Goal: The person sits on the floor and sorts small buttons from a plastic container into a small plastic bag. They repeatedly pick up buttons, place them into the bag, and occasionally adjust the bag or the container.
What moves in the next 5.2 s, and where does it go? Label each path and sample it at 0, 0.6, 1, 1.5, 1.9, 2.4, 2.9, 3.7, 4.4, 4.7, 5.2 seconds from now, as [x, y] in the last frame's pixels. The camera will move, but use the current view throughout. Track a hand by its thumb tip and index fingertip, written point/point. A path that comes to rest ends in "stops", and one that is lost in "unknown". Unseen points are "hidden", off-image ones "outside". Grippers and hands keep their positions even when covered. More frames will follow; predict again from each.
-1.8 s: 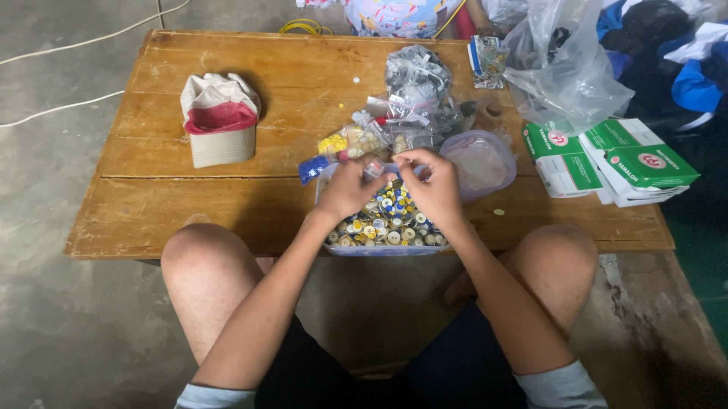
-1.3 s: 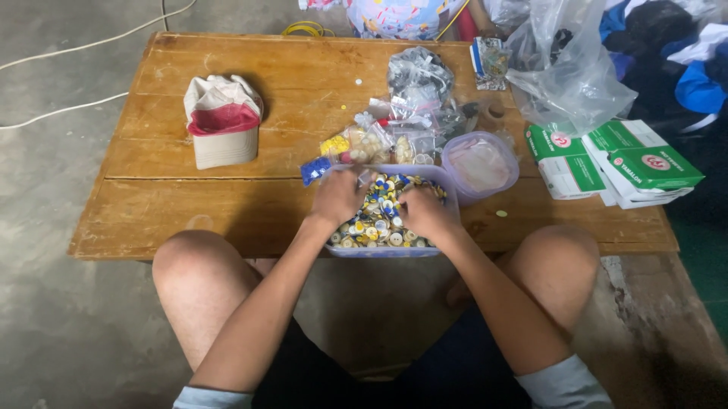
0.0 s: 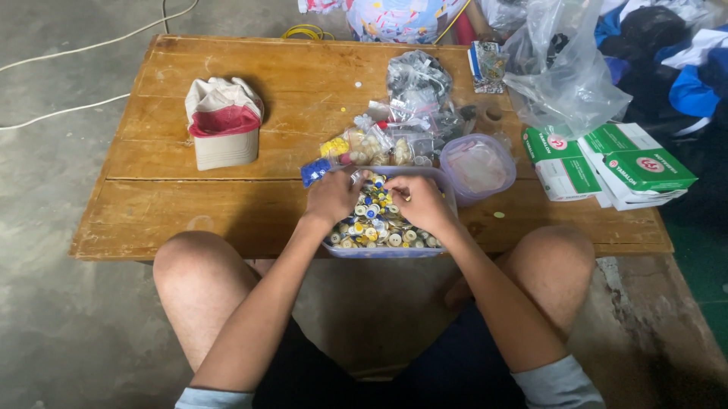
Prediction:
small clear plastic bag of yellow buttons: [357, 180] [361, 186] [359, 180] [359, 179] [361, 191] [359, 185] [359, 182] [359, 195] [360, 196] [362, 197] [365, 200]
left hand: [371, 180]/[360, 197] [381, 192]/[370, 183] [372, 182]/[363, 203] [386, 184]/[375, 197] [369, 209]/[360, 200] [365, 192]/[362, 191] [360, 195]/[358, 193] [363, 209]/[359, 204] [360, 208]/[357, 200] [360, 209]/[358, 202] [360, 215]/[356, 204]
right hand: [390, 193]/[382, 185] [398, 200]/[401, 197] [392, 194]/[377, 184] [380, 194]/[376, 186] [379, 218]/[376, 203] [382, 210]/[377, 205] [375, 206]/[378, 200] [378, 212]/[374, 212] stops

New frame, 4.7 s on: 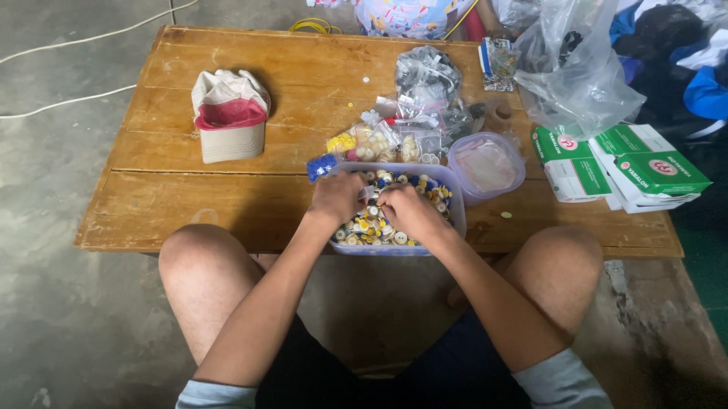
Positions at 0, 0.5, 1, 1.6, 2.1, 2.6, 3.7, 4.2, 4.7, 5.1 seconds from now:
small clear plastic bag of yellow buttons: [367, 194] [371, 197] [369, 198] [370, 200] [368, 203] [368, 177] [362, 162] stops
small yellow button: hidden hidden hidden hidden hidden [381, 190] [385, 168] [386, 166] stops
left hand: [365, 206]/[363, 199] [365, 212]/[361, 201] [364, 209]/[362, 202] [360, 214]/[363, 213] [358, 214]/[358, 214] [377, 185]/[379, 182] [385, 170]/[384, 160] stops
right hand: [384, 210]/[380, 212] [385, 211]/[384, 212] [386, 203]/[384, 206] [390, 206]/[390, 210] [392, 203]/[390, 206] [385, 189]/[382, 185] [395, 172]/[392, 159] [388, 174]/[390, 159] [395, 169]/[391, 159] [394, 168]/[394, 153]

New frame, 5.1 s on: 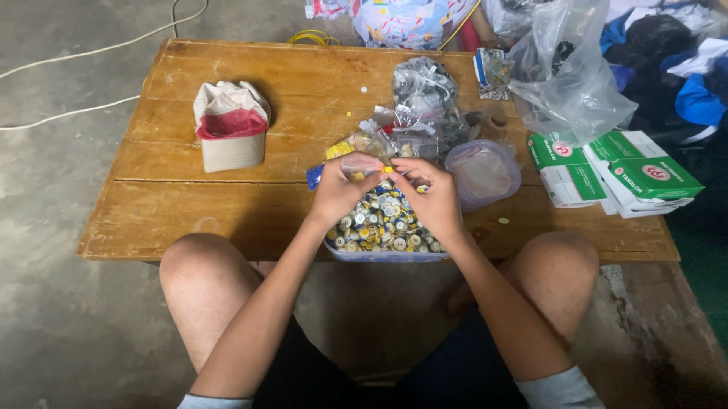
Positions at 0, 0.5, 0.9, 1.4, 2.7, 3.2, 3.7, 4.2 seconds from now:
small clear plastic bag of yellow buttons: [359, 170] [360, 170] [367, 197] [380, 199] [389, 179] [368, 160] [364, 172] [363, 170]
left hand: [388, 179]/[386, 163] [390, 175]/[387, 161] [378, 152]/[393, 191] [392, 178]/[387, 201] [402, 196]/[399, 172] [395, 165]/[364, 154] [382, 187]/[361, 175] [385, 170]/[358, 170]
right hand: [393, 176]/[393, 161] [392, 178]/[393, 166] [399, 172]/[400, 164] [385, 187]/[389, 186] [408, 171]/[405, 169] [402, 206]/[412, 201] [391, 201]/[375, 192] [394, 213]/[391, 205]

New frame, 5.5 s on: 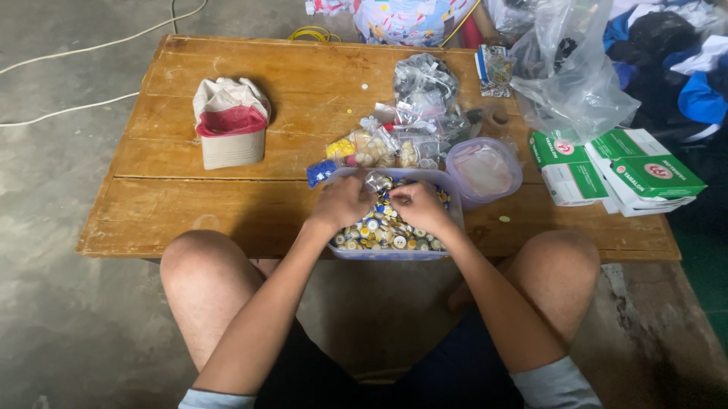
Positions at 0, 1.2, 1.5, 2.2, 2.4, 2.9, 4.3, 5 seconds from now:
left hand: [382, 200]/[373, 186] [395, 207]/[381, 195] [390, 209]/[378, 192] [391, 206]/[374, 190] [392, 206]/[374, 191] [390, 208]/[375, 191] [391, 193]/[379, 193] [391, 191]/[375, 197]
right hand: [390, 200]/[385, 195] [406, 172]/[397, 167] [407, 176]/[399, 172] [412, 202]/[403, 204] [411, 212]/[408, 215] stops

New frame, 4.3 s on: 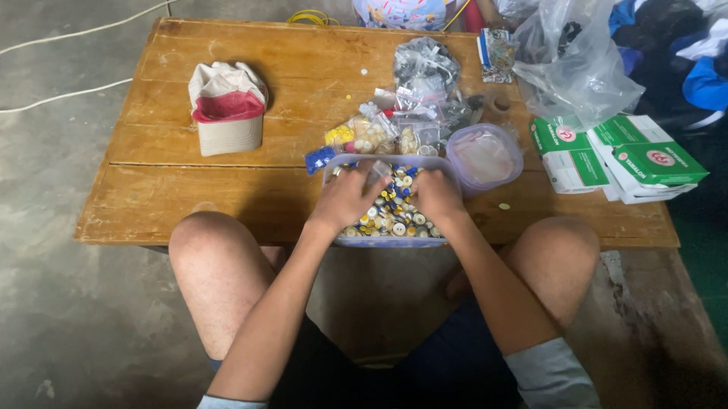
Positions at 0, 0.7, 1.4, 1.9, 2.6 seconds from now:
right hand: [411, 199]/[411, 197] [408, 198]/[405, 198] [408, 189]/[402, 185] [401, 188]/[395, 186] [385, 201]/[382, 194]

